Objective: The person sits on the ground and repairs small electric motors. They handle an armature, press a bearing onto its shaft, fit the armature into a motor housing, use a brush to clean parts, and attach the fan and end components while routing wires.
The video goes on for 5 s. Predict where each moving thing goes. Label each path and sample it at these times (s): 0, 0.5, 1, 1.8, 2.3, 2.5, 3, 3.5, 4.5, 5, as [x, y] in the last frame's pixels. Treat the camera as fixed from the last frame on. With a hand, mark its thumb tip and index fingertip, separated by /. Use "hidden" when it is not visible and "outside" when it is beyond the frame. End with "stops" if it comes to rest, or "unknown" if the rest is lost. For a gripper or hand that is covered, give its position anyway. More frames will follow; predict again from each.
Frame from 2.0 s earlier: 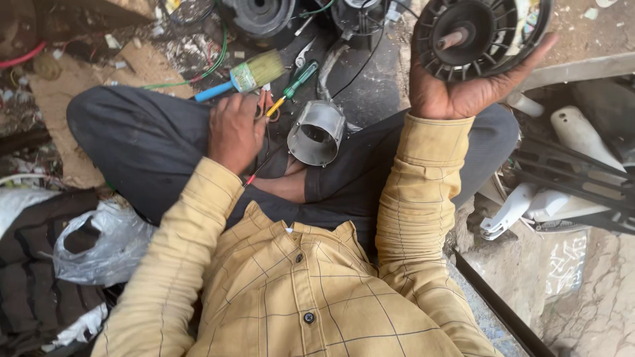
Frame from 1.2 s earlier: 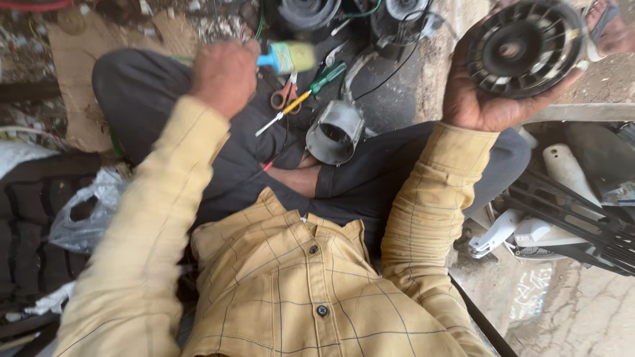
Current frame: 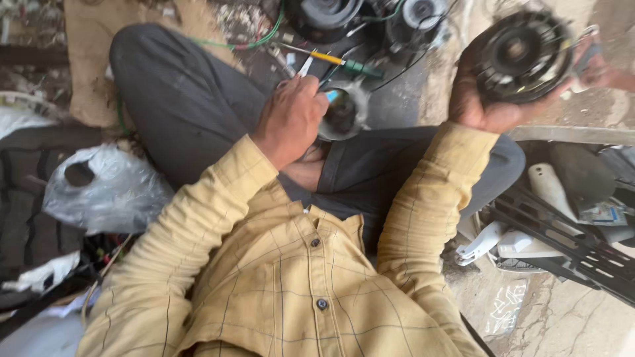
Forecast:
motor assembly with black fan and wires: [523, 57] [521, 58] [516, 60] [515, 64] [548, 86] [569, 102] [564, 100] [517, 77] [415, 56] [409, 55]
silver cylindrical motor housing: [341, 110] [343, 120] [337, 122] [376, 114] [389, 85] [401, 97] [406, 104] [399, 112] [437, 105] [429, 95]
paintbrush with blue handle: [332, 97] [331, 97] [330, 98] [238, 37] stops
left hand: [325, 101]/[317, 103] [332, 96]/[330, 98] [312, 107]/[311, 112] [373, 144]/[367, 77] [368, 124]/[378, 37] [376, 146]/[418, 98] [397, 145]/[432, 99] [386, 139]/[401, 73] [433, 160]/[438, 74] [438, 132]/[433, 57]
right hand: [576, 85]/[552, 29] [576, 81]/[550, 29] [572, 87]/[547, 32] [576, 88]/[553, 37] [601, 122]/[590, 62] [621, 141]/[612, 80] [604, 134]/[585, 88] [580, 103]/[552, 40] [448, 81]/[395, 48] [439, 76]/[397, 50]

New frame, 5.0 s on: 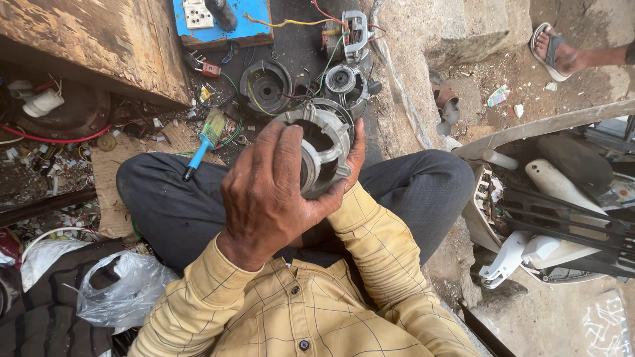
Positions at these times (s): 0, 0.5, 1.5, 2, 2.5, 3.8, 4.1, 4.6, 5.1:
motor assembly with black fan and wires: [330, 116] [329, 116] [318, 113] [316, 114] [320, 116] [319, 123] [325, 121] [365, 114] [382, 101]
silver cylindrical motor housing: [313, 151] [316, 153] [311, 162] [314, 160] [316, 163] [313, 158] [321, 151] [386, 118] [408, 96]
left hand: [341, 174]/[295, 126] [346, 183]/[300, 130] [327, 219]/[311, 152] [335, 215]/[326, 150] [334, 218]/[320, 155] [310, 205]/[313, 136] [326, 193]/[325, 112] [92, 167]/[66, 156] [61, 252]/[53, 246]
right hand: [363, 123]/[318, 116] [361, 124]/[319, 117] [361, 115]/[293, 115] [363, 115]/[293, 117] [364, 114]/[296, 114] [350, 121]/[305, 117] [351, 126]/[321, 109] [384, 106]/[347, 94] [395, 91]/[365, 81]

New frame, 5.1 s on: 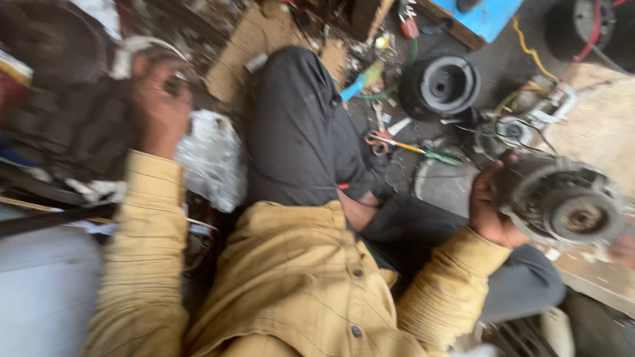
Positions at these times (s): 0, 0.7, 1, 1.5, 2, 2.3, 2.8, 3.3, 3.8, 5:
motor assembly with black fan and wires: [536, 188] [553, 206] [533, 202] [528, 200] [517, 184] [511, 182] [517, 185] [510, 183] [516, 176] [500, 174]
silver cylindrical motor housing: [563, 203] [576, 219] [546, 215] [539, 207] [517, 189] [513, 188] [516, 190] [509, 186] [504, 181] [471, 181]
dark-handled metal pliers: hidden hidden hidden [415, 151] [548, 264] [550, 194] [597, 224] [522, 203] [515, 208] [249, 54]
left hand: [179, 80]/[181, 70] [402, 158]/[408, 152] [433, 149]/[420, 147] [401, 145]/[401, 138] [518, 236]/[526, 216] [510, 194]/[500, 178] [553, 206]/[562, 189] [485, 190]/[483, 176] [502, 192]/[528, 188] [251, 62]/[245, 58]
right hand: [558, 191]/[538, 161] [571, 210]/[561, 180] [555, 213]/[544, 178] [553, 214]/[537, 174] [536, 204]/[522, 167] [534, 199]/[525, 168] [541, 203]/[528, 167] [540, 201]/[524, 161] [539, 197]/[529, 161] [532, 202]/[516, 160]

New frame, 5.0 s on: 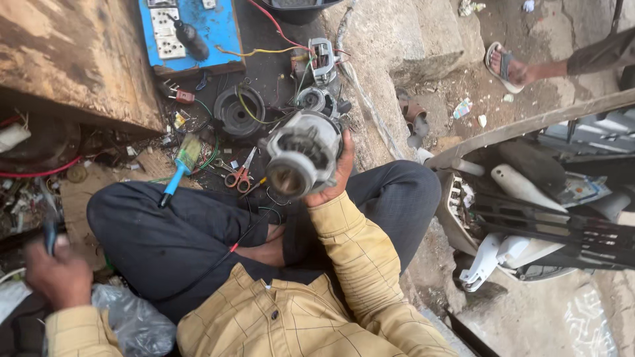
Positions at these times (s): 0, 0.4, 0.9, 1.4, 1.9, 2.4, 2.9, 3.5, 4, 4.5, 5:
motor assembly with black fan and wires: [313, 134] [317, 141] [315, 154] [311, 163] [302, 189] [283, 211] [273, 230] [315, 177] [325, 166] [337, 183] [283, 194]
silver cylindrical motor housing: [301, 156] [292, 172] [283, 186] [278, 199] [265, 206] [254, 216] [244, 222] [273, 196] [291, 192] [302, 217] [278, 213]
dark-handled metal pliers: [50, 228] [66, 233] [83, 239] stops
left hand: [65, 228]/[57, 230] [132, 209]/[117, 199] [268, 223]/[246, 176] [254, 212]/[242, 176] [221, 213]/[251, 173] [221, 206]/[255, 178] [216, 205]/[258, 184] [232, 205]/[242, 165] [69, 216]/[91, 198] unknown
right hand: [350, 131]/[312, 116] [349, 154]/[311, 122] [335, 177]/[325, 129] [329, 184]/[313, 131] [313, 247]/[308, 149] [301, 285]/[288, 175] [278, 294]/[283, 204] [305, 230]/[298, 165] [343, 217]/[309, 147] [362, 235]/[294, 161] [296, 244]/[290, 157]

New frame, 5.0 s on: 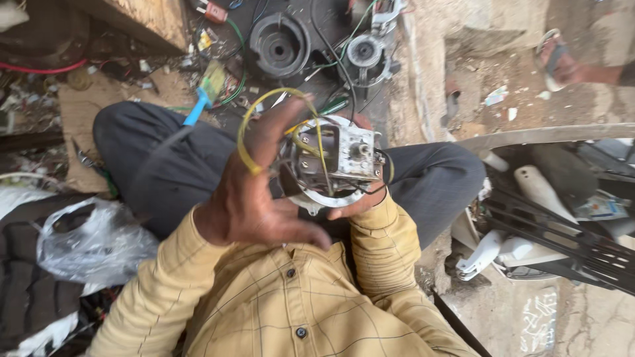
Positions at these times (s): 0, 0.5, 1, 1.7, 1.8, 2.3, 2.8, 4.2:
motor assembly with black fan and wires: [337, 159] [316, 173] [312, 161] [315, 180] [321, 181] [326, 178] [325, 183] [377, 89]
silver cylindrical motor housing: [319, 177] [328, 151] [316, 142] [327, 154] [329, 155] [330, 151] [331, 154] [381, 103]
left hand: [327, 244]/[295, 105] [346, 206]/[315, 129] [340, 193]/[301, 121] [348, 216]/[320, 148] [356, 215]/[327, 147] [359, 216]/[324, 141] [357, 218]/[329, 151] [134, 199]/[119, 181]
right hand: [338, 215]/[341, 115] [304, 183]/[323, 128] [292, 195]/[322, 121] [308, 184]/[324, 129] [314, 174]/[326, 130] [329, 155]/[328, 127] [306, 183]/[326, 133] [400, 94]/[374, 74]

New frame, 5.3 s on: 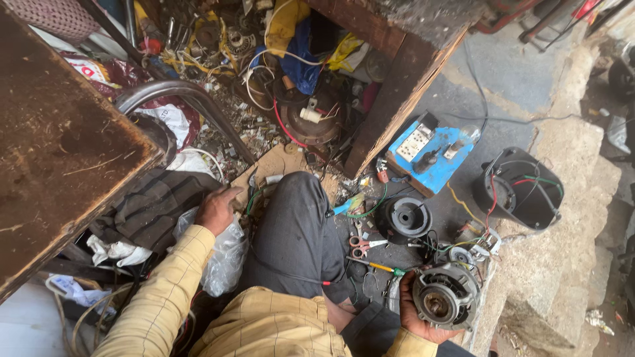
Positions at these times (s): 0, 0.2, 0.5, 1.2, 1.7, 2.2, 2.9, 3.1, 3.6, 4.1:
motor assembly with black fan and wires: [449, 288] [448, 288] [450, 287] [462, 293] [458, 297] [447, 299] [441, 303] [442, 297] [437, 301] [434, 299]
silver cylindrical motor housing: [444, 297] [443, 296] [445, 296] [460, 303] [457, 307] [443, 308] [432, 311] [437, 307] [431, 308] [425, 306]
translucent plastic bag: [215, 252] [218, 254] [214, 256] [226, 212] [236, 177] [271, 175] stops
hammer with ribbed metal handle: hidden hidden hidden hidden hidden hidden [219, 229] [187, 235] [237, 247] [371, 280]
left hand: [241, 196]/[248, 182] [251, 199]/[234, 194] [229, 247]/[229, 218] [218, 298]/[228, 286] [238, 242]/[254, 223] [239, 250]/[242, 238] [231, 232]/[216, 230] [173, 237]/[154, 231] [176, 267]/[173, 245] [340, 303]/[347, 284]
right hand: [468, 303]/[451, 272] [468, 298]/[452, 269] [468, 296]/[451, 269] [474, 298]/[456, 277] [473, 303]/[458, 282] [463, 308]/[449, 283] [463, 315]/[454, 293] [462, 311]/[449, 284] [463, 313]/[452, 288] [459, 326]/[442, 291]

